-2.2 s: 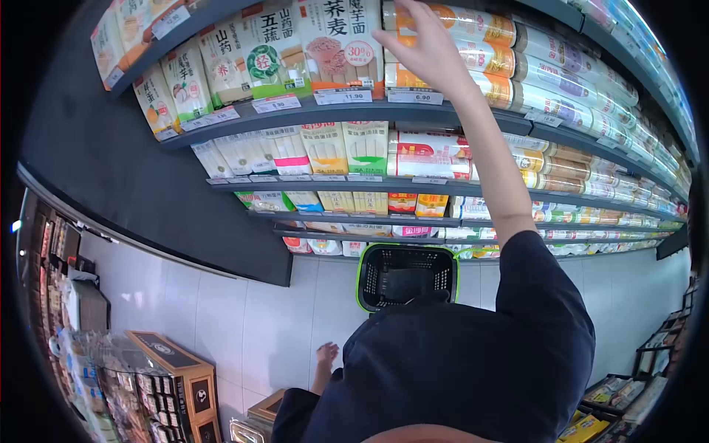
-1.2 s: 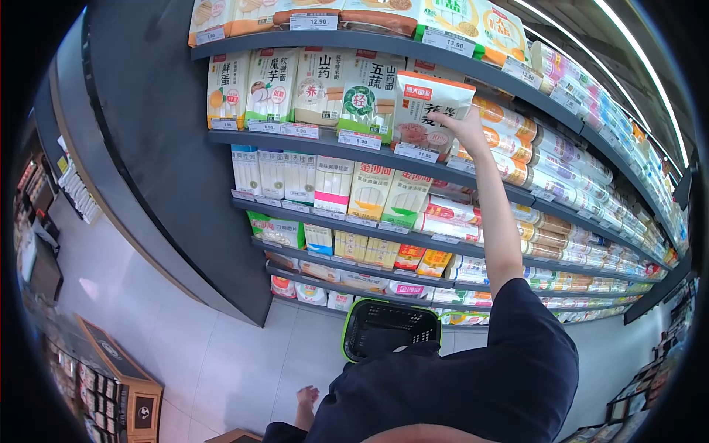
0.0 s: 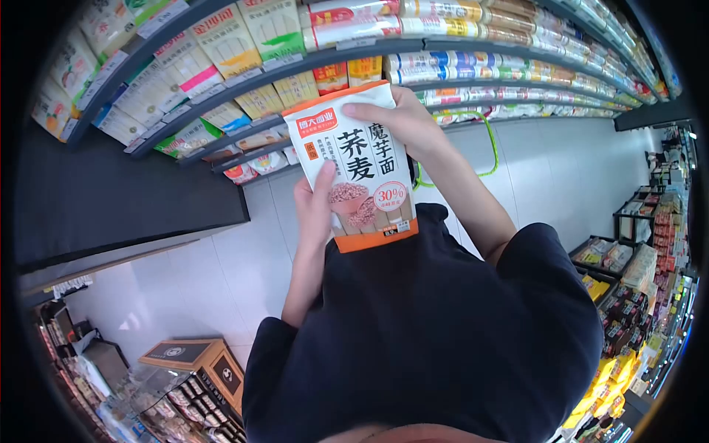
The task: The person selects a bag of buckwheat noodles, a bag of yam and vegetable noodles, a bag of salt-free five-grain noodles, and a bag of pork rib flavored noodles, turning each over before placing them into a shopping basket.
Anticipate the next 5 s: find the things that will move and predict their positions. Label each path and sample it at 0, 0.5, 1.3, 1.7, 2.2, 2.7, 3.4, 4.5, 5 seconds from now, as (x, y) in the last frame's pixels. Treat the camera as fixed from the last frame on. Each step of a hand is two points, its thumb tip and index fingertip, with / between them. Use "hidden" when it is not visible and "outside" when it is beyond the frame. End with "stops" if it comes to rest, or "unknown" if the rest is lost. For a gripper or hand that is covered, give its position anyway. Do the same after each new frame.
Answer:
white and orange buckwheat noodle bag: (354, 166) (432, 202) (453, 229) (460, 231) (477, 253) (483, 248) (481, 235) (513, 236) (482, 220)
left hand: (329, 165)/(340, 161) (413, 163)/(416, 166) (459, 215)/(451, 210) (451, 226)/(452, 226) (501, 247)/(506, 266) (505, 245)/(504, 269) (501, 233)/(501, 260) (516, 224)/(528, 254) (491, 231)/(487, 210)
right hand: (351, 109)/(348, 103) (456, 162)/(442, 162) (481, 265)/(472, 243) (502, 268)/(490, 250) (505, 227)/(515, 186) (522, 205)/(507, 204) (522, 210)/(503, 203) (548, 208)/(543, 202) (548, 181)/(538, 167)

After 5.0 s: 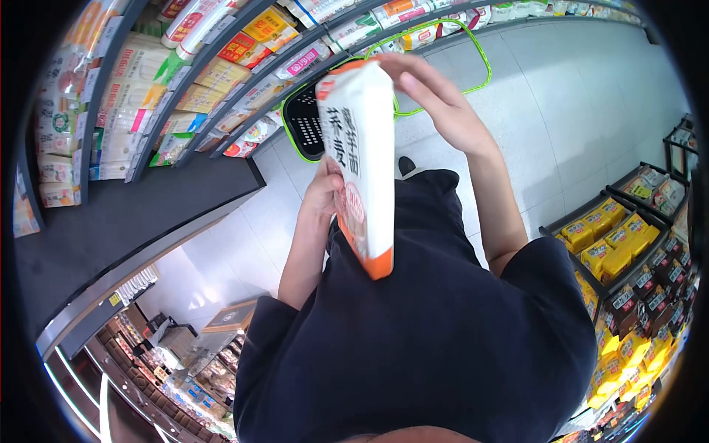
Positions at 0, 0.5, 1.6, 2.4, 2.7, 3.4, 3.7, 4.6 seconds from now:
white and orange buckwheat noodle bag: (359, 166) (309, 141) (262, 141) (318, 117) (329, 119) (347, 117) (332, 120) (332, 120)
left hand: (332, 190)/(365, 151) (294, 144)/(296, 140) (277, 147)/(274, 139) (323, 170)/(321, 172) (316, 168)/(315, 169) (313, 164)/(312, 165) (320, 170)/(319, 172) (290, 239)/(295, 236)
right hand: (405, 85)/(382, 67) (324, 154)/(319, 130) (264, 135)/(266, 133) (320, 110)/(325, 111) (330, 111)/(335, 113) (354, 114)/(358, 112) (321, 130)/(323, 131) (137, 115)/(143, 112)

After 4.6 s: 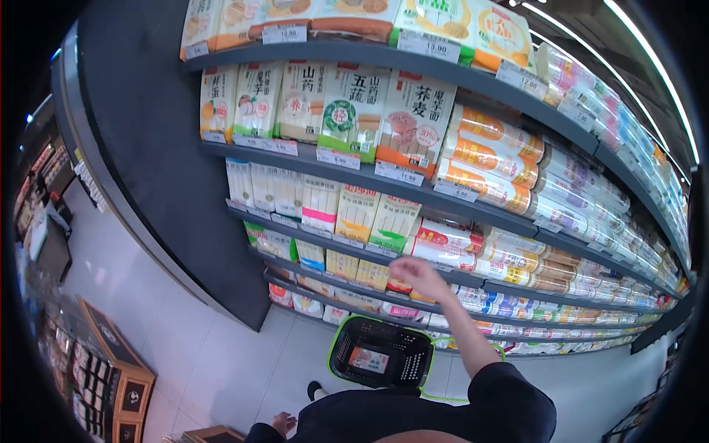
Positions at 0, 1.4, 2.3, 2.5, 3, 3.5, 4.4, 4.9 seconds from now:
white and green yam vegetable noodle bag: (353, 113) (330, 105) (346, 149) (390, 156) (309, 278) (282, 304) (277, 356) (304, 389)
left hand: (287, 413)/(289, 414) (231, 355)/(236, 355) (275, 230)/(281, 232) (272, 220)/(281, 215) (272, 299)/(285, 283) (247, 326)/(259, 311) (233, 375)/(250, 365) (273, 398)/(285, 386)
right hand: (397, 270)/(391, 268) (319, 95)/(325, 67) (331, 131)/(339, 113) (331, 163)/(355, 147) (300, 275)/(310, 271) (244, 339)/(272, 322) (260, 377)/(262, 366) (294, 411)/(292, 402)

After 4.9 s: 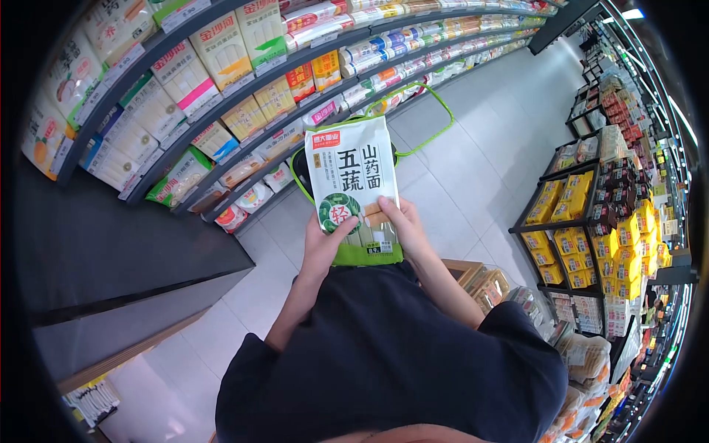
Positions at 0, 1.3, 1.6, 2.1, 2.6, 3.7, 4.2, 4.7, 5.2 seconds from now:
white and green yam vegetable noodle bag: (354, 193) (483, 187) (474, 170) (420, 133) (377, 122) (355, 129) (378, 138) (376, 117) (377, 125)
left hand: (353, 219)/(343, 202) (477, 200)/(465, 190) (462, 143)/(455, 141) (401, 94)/(408, 107) (341, 89)/(356, 99) (364, 138)/(352, 129) (358, 132)/(371, 133) (366, 118)/(402, 118) (327, 148)/(342, 146)
right hand: (382, 198)/(368, 200) (495, 147)/(487, 145) (487, 134)/(478, 135) (437, 96)/(426, 106) (387, 98)/(379, 102) (383, 144)/(376, 148) (384, 101)/(371, 101) (398, 88)/(380, 95) (399, 85)/(389, 84)

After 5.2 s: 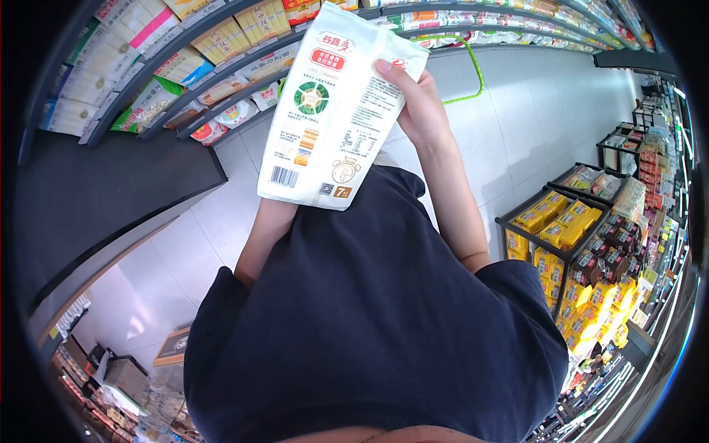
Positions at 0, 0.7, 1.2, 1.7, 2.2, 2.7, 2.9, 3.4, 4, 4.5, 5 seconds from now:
white and green yam vegetable noodle bag: (338, 111) (354, 117) (351, 122) (346, 125) (355, 113) (378, 87) (388, 98) (375, 124) (388, 101) (402, 95) (391, 90)
left hand: (264, 129)/(296, 117) (320, 172)/(320, 109) (331, 164)/(317, 116) (319, 131)/(321, 126) (313, 103)/(326, 118) (369, 116)/(367, 92) (369, 115)/(368, 100) (356, 126)/(367, 114) (365, 107)/(373, 93) (361, 134)/(356, 128) (344, 155)/(339, 157)
right hand: (383, 64)/(372, 55) (423, 67)/(398, 61) (413, 73)/(391, 65) (406, 79)/(387, 71) unknown

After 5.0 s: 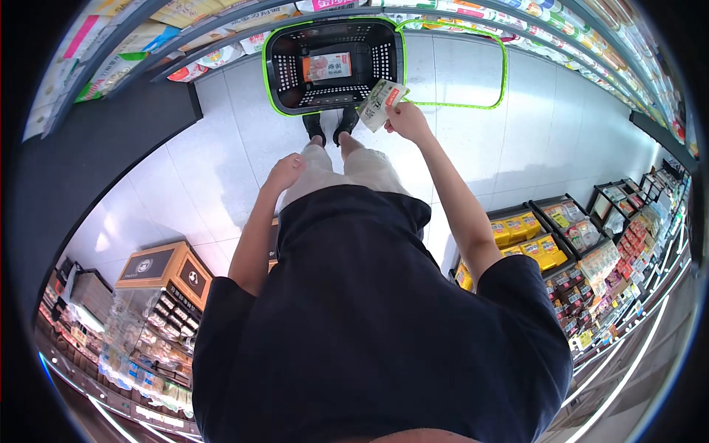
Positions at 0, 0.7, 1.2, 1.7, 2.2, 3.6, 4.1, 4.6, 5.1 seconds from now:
white and green yam vegetable noodle bag: (380, 105) (316, 72) (303, 68) (320, 67) (319, 69) (318, 82) stops
black shopping basket with green handle: (333, 64) (333, 64) (333, 64) (333, 64) (333, 64) (333, 64) (333, 64) (333, 64) (339, 170)
left hand: (306, 165)/(302, 161) (314, 163)/(297, 154) (304, 151)/(292, 147) (301, 143)/(291, 138) (299, 132)/(292, 123) (328, 152)/(319, 144) (323, 154)/(319, 142) (248, 141)/(249, 142) (215, 194)/(217, 187)
right hand: (389, 107)/(390, 124) (321, 72)/(326, 70) (309, 67)/(313, 66) (337, 63)/(344, 64) (339, 65)/(341, 65) (445, 148)/(442, 149) (471, 179)/(464, 178) (451, 211)/(438, 215) (408, 278)/(394, 275)

